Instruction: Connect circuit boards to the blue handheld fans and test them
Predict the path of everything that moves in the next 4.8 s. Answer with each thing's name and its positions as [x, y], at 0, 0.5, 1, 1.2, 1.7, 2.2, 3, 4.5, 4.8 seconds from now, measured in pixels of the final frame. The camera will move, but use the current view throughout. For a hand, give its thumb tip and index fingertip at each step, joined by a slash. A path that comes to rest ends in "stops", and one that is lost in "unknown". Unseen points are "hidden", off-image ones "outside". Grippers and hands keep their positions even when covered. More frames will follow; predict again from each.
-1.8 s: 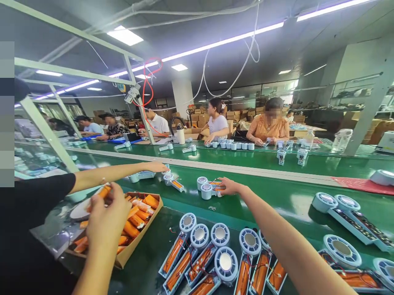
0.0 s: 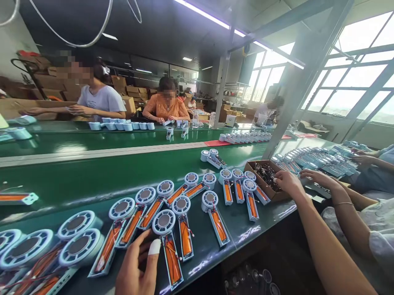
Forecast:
blue handheld fan with orange battery: [168, 243] [167, 243] [167, 243] [167, 244] [166, 262] [163, 263] [161, 263] [163, 261] [160, 263]
black circuit board: hidden [284, 168] outside outside outside outside outside [147, 293] outside
left hand: [157, 243]/[151, 233] [148, 247]/[145, 238] outside/[155, 278] [116, 292]/[130, 278] outside [136, 283]/[141, 294] outside outside outside
right hand: [271, 177]/[274, 175] [285, 168]/[278, 164] [182, 290]/[169, 286] [169, 268]/[156, 266] [164, 266]/[154, 278] [163, 287]/[149, 293] [166, 279]/outside [164, 277]/[156, 289] [165, 279]/[148, 290]

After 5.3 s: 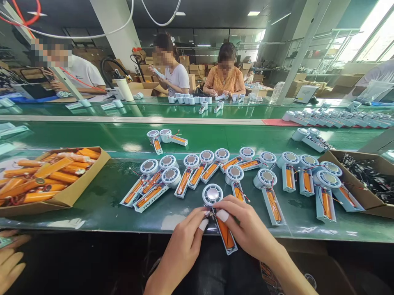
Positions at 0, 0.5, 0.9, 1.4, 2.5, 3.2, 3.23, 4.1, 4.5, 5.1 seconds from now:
black circuit board: [207, 215] [205, 214] [200, 217] [202, 215] [202, 222] [205, 220] [205, 220] [202, 216] [198, 214] [202, 215]
left hand: [203, 221]/[215, 216] [202, 218]/[212, 212] [197, 221]/[202, 208] [199, 226]/[211, 226] [204, 227]/[209, 213] [203, 221]/[210, 212] [203, 221]/[210, 212] [200, 223]/[209, 205] [194, 225]/[212, 208] [208, 217]/[218, 214]
right hand: [222, 212]/[212, 212] [227, 236]/[211, 217] [230, 201]/[221, 200] [213, 213]/[207, 211] [218, 214]/[212, 218] [217, 214]/[207, 213] [217, 214]/[206, 212] [237, 227]/[215, 227] [221, 225]/[210, 231] [217, 221]/[205, 224]

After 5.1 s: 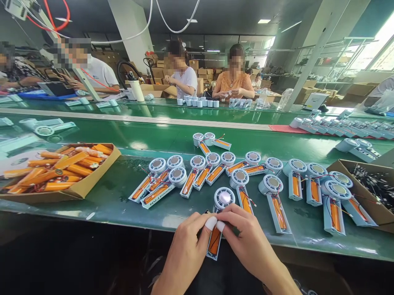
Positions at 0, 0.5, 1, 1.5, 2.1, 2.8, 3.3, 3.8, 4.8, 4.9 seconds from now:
blue handheld fan with orange battery: [220, 215] [220, 218] [221, 218] [220, 219] [221, 218] [215, 222] [209, 216] [214, 219] [222, 218] [219, 216]
black circuit board: [206, 216] [207, 221] [204, 226] [201, 227] [201, 229] [243, 259] [235, 237] [232, 252] [232, 234] [229, 231]
left hand: [213, 217]/[222, 216] [207, 223]/[212, 207] [208, 225]/[217, 212] [209, 224]/[218, 216] [210, 224]/[219, 212] [228, 228]/[227, 223] [212, 224]/[209, 208] [212, 223]/[214, 213] [219, 217]/[220, 208] [216, 215]/[216, 207]
right hand: [221, 222]/[209, 225] [221, 215]/[212, 217] [225, 216]/[216, 217] [220, 218]/[209, 215] [219, 217]/[212, 221] [226, 239]/[226, 241] [224, 229]/[224, 210] [226, 262]/[222, 258] [228, 226]/[229, 249] [227, 236]/[221, 231]

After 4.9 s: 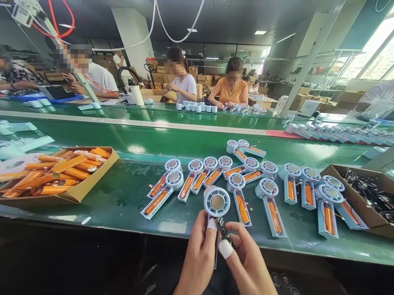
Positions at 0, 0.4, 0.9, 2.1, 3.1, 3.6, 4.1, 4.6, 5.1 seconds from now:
blue handheld fan with orange battery: [216, 220] [214, 210] [213, 209] hidden hidden [209, 201] stops
blue handheld fan with orange battery: [240, 197] [240, 197] [240, 197] [240, 197] [240, 197] [240, 197] [240, 197] [237, 190] [241, 217]
black circuit board: [225, 234] [227, 231] [220, 236] hidden hidden [203, 210] stops
black circuit board: hidden hidden hidden hidden hidden [371, 178] [272, 224] [224, 217] [223, 221]
left hand: [213, 219]/[213, 211] [214, 222]/[208, 205] [211, 217]/[206, 203] unknown
right hand: [223, 239]/[218, 234] [225, 233]/[223, 212] [222, 253]/[221, 211] [352, 188]/[342, 184] [359, 197]/[358, 193] [377, 180]/[367, 178] [278, 211]/[268, 212] [238, 192]/[238, 193] [241, 221]/[233, 221]

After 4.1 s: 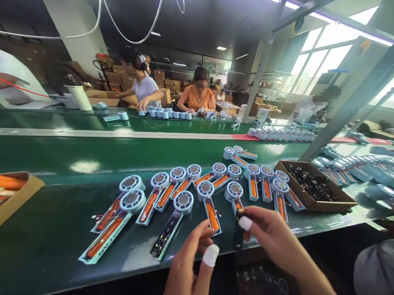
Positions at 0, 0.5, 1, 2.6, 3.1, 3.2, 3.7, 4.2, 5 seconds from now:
blue handheld fan with orange battery: [209, 205] [207, 201] [211, 230] [212, 233] [213, 232] [212, 233] [211, 239] stops
black circuit board: [238, 230] [194, 235] [192, 240] [194, 243] [192, 244] [191, 244] [189, 245] [188, 243] [195, 239]
left hand: [205, 244]/[207, 223] [198, 236]/[197, 230] [200, 237]/[202, 234] [189, 241]/[189, 256] unknown
right hand: [241, 217]/[234, 218] [208, 202]/[208, 203] [212, 234]/[203, 237] [211, 238]/[205, 246] [212, 235]/[202, 236] [212, 236]/[198, 234] [225, 228]/[213, 225] [222, 245]/[215, 251] [203, 240]/[198, 225]

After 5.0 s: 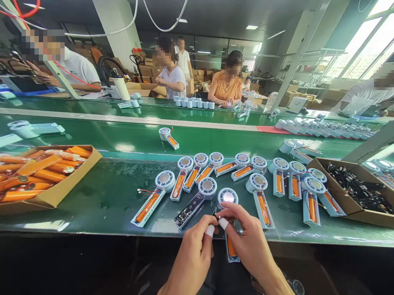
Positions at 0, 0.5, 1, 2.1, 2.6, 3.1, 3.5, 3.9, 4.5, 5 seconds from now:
black circuit board: [215, 217] [214, 219] [215, 219] [209, 223] [209, 223] [208, 222] [211, 223] [213, 222] hidden hidden
left hand: [211, 228]/[221, 227] [218, 220]/[219, 233] [215, 223]/[219, 224] [216, 222]/[224, 214] [205, 232]/[224, 211] [201, 237]/[222, 217] [204, 234]/[215, 211] [208, 236]/[217, 219] unknown
right hand: [224, 219]/[220, 206] [224, 228]/[213, 219] [225, 222]/[219, 224] [226, 215]/[219, 215] [245, 233]/[233, 229] [225, 215]/[222, 213] [222, 220]/[221, 223] [224, 222]/[218, 225] [222, 222]/[216, 228] [220, 224]/[212, 226]

